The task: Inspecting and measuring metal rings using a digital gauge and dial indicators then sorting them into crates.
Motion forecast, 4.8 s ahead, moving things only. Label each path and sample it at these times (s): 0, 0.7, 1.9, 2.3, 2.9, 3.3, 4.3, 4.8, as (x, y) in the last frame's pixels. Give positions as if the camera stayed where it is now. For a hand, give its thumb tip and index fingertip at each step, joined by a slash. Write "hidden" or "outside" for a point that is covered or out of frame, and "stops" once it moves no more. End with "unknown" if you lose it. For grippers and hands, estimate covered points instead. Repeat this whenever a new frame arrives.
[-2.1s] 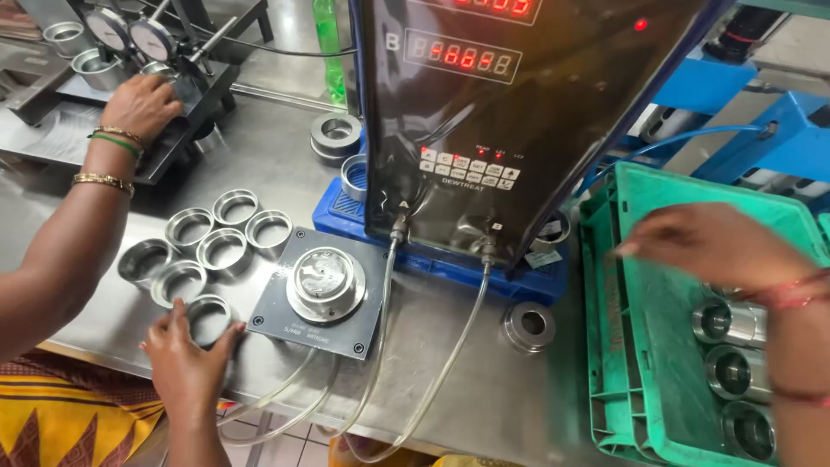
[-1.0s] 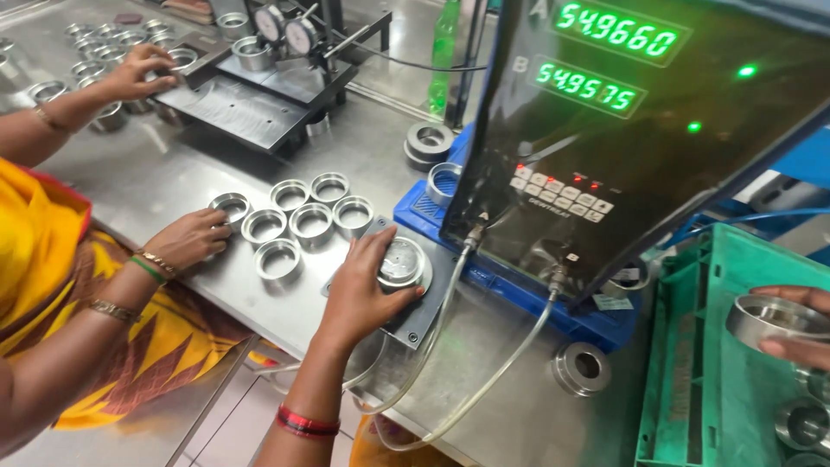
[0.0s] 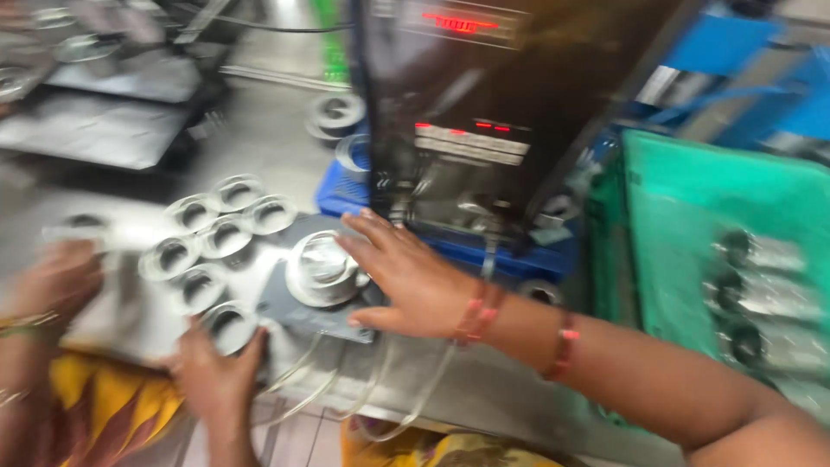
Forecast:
steel ring: (227, 330) (196, 287) stops
steel ring: (323, 262) (323, 262) (215, 344) (232, 336) (223, 302) (202, 311) stops
steel ring: hidden (735, 256) (318, 257) (318, 261) (329, 268) (329, 268) (329, 268) (322, 278)
steel ring: hidden hidden hidden hidden hidden hidden (745, 262) (718, 233)
left hand: (266, 333)/(194, 316) (246, 297)/(222, 278) (258, 345)/(179, 338) (271, 338)/(189, 324) (242, 328)/(193, 311) (237, 314)/(221, 291) (200, 337)/(183, 319) (348, 301)/(291, 250)
right hand: (358, 313)/(349, 231) (751, 302)/(707, 260) (312, 299)/(305, 228) (320, 297)/(310, 229) (547, 316)/(560, 302) (662, 355)/(640, 314) (753, 283)/(743, 237) (720, 259)/(719, 210)

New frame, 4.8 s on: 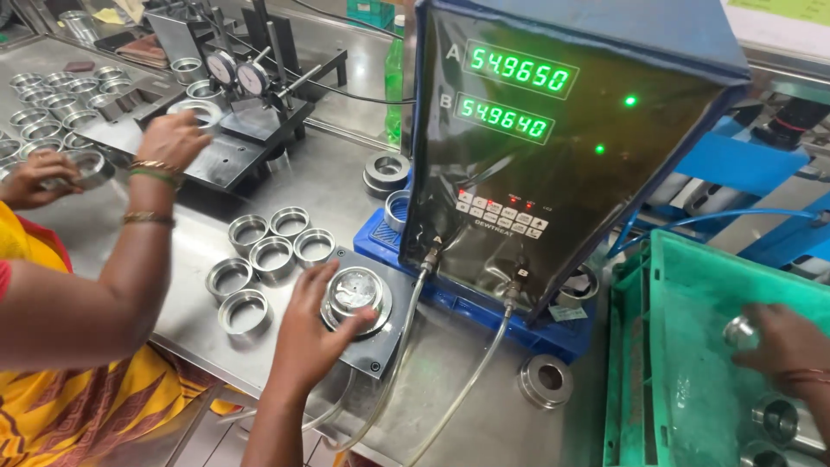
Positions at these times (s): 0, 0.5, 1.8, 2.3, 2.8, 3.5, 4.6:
steel ring: (354, 293) (337, 265) (247, 309) (230, 263) stops
steel ring: (743, 332) (440, 293) (360, 290) (360, 290) (367, 291) (264, 340) (263, 290)
steel ring: hidden hidden hidden (754, 463) (611, 396) (361, 280) (380, 280)
left hand: (374, 313)/(336, 261) (363, 289)/(314, 236) (265, 321)/(223, 293) (291, 308)/(270, 288) (384, 322)/(353, 257) (294, 351)/(238, 327) (329, 291)/(329, 281)
right hand: (743, 359)/(744, 309) (420, 345)/(411, 272) unknown

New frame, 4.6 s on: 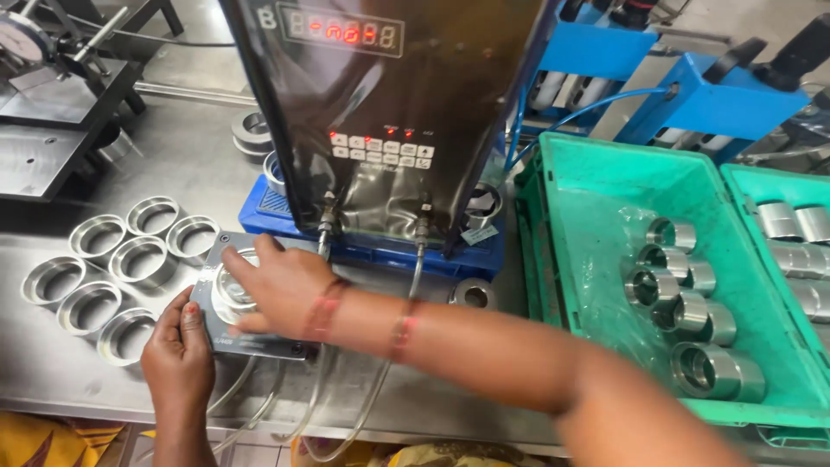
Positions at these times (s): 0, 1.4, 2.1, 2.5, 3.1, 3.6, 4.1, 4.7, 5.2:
steel ring: (243, 279) (127, 334) (106, 402) (139, 372) (43, 362) stops
steel ring: hidden (502, 220) (245, 281) (247, 290) (247, 290) (253, 285) (110, 388) (144, 362) (93, 357)
steel ring: hidden hidden hidden hidden (643, 243) (552, 218) (222, 286) (229, 290) (247, 291)
left hand: (190, 308)/(190, 294) (242, 320)/(173, 258) (191, 393)/(104, 374) (184, 383)/(95, 364) (124, 351)/(107, 323) (268, 321)/(200, 262) (147, 388)/(36, 384) (188, 369)/(96, 351) (103, 384)/(83, 345)
right hand: (231, 330)/(229, 254) (493, 288)/(461, 204) (230, 318)/(209, 248) (432, 310)/(426, 264) (662, 255)/(630, 222) (543, 279)/(519, 197) (220, 338)/(185, 265) (229, 357)/(229, 264) (664, 240)/(645, 207)

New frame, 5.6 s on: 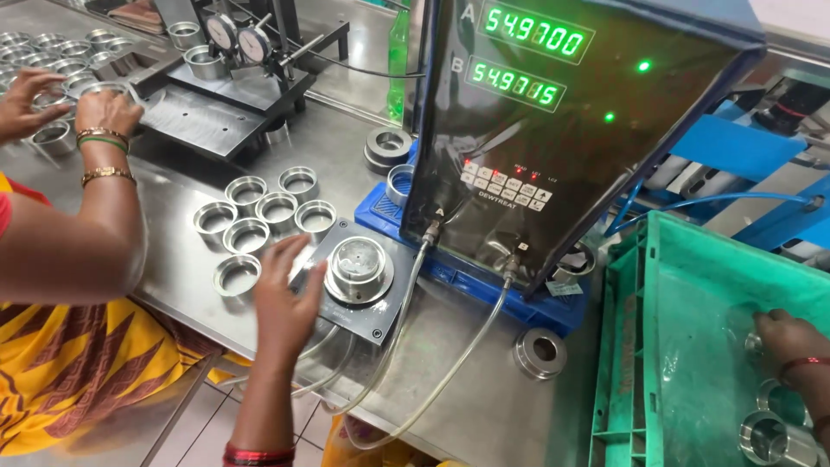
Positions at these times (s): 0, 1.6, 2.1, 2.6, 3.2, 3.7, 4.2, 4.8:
steel ring: (358, 263) (236, 291) (226, 221) stops
steel ring: (760, 337) (351, 268) (351, 268) (357, 265) (240, 284) (245, 303) (271, 256) (231, 250)
steel ring: hidden hidden (759, 418) (737, 348) (356, 248) (341, 257) (357, 257) (353, 271)
left hand: (326, 270)/(308, 240) (256, 308)/(187, 272) (256, 279)/(224, 241) (374, 298)/(341, 232) (276, 295)/(206, 264) (276, 317)/(209, 285) (277, 279)/(252, 246) (245, 286)/(256, 256)
right hand: (760, 352)/(753, 314) (746, 428)/(726, 374) (769, 437)/(745, 384) (720, 372)/(737, 322) (338, 282)/(342, 223) (334, 282)/(335, 225) (358, 303)/(381, 233) (789, 414)/(746, 364)

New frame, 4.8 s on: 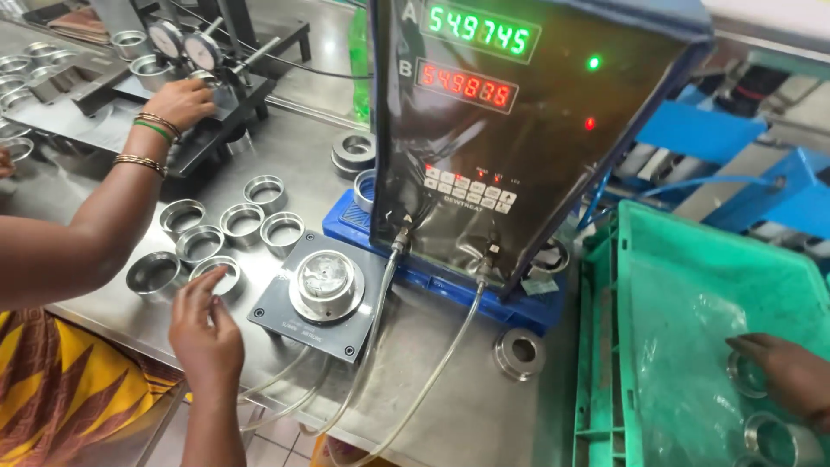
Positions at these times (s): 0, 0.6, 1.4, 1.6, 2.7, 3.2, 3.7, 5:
steel ring: (326, 279) (323, 282) (217, 317) (226, 313) (210, 292) stops
steel ring: (750, 372) (722, 314) (311, 265) (307, 265) (319, 283) (319, 283) (308, 269) (222, 282)
steel ring: hidden hidden hidden hidden (766, 446) (732, 428) (472, 295) (334, 277)
left hand: (213, 304)/(222, 273) (345, 309)/(306, 246) (249, 321)/(193, 295) (257, 321)/(196, 291) (343, 306)/(286, 244) (263, 295)/(230, 257) (338, 296)/(273, 221) (234, 305)/(205, 280)
right hand: (769, 379)/(726, 335) (701, 344)/(712, 285) (305, 300)/(298, 240) (301, 302)/(297, 240) unknown

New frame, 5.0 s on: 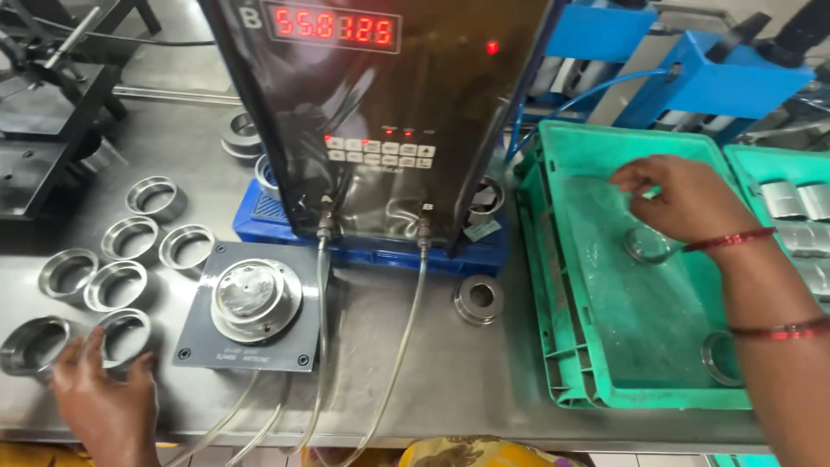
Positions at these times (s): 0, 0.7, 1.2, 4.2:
steel ring: (123, 337) (37, 361) stops
steel ring: (253, 292) (253, 292) (248, 293) (93, 361)
steel ring: (648, 243) (652, 262) hidden (248, 287)
steel ring: (726, 358) hidden hidden (676, 256)
left hand: (150, 357)/(100, 342) (230, 341)/(173, 292) (285, 316)/(162, 251) (296, 308)/(216, 247)
right hand: (634, 203)/(618, 180) (648, 285)/(659, 244) unknown

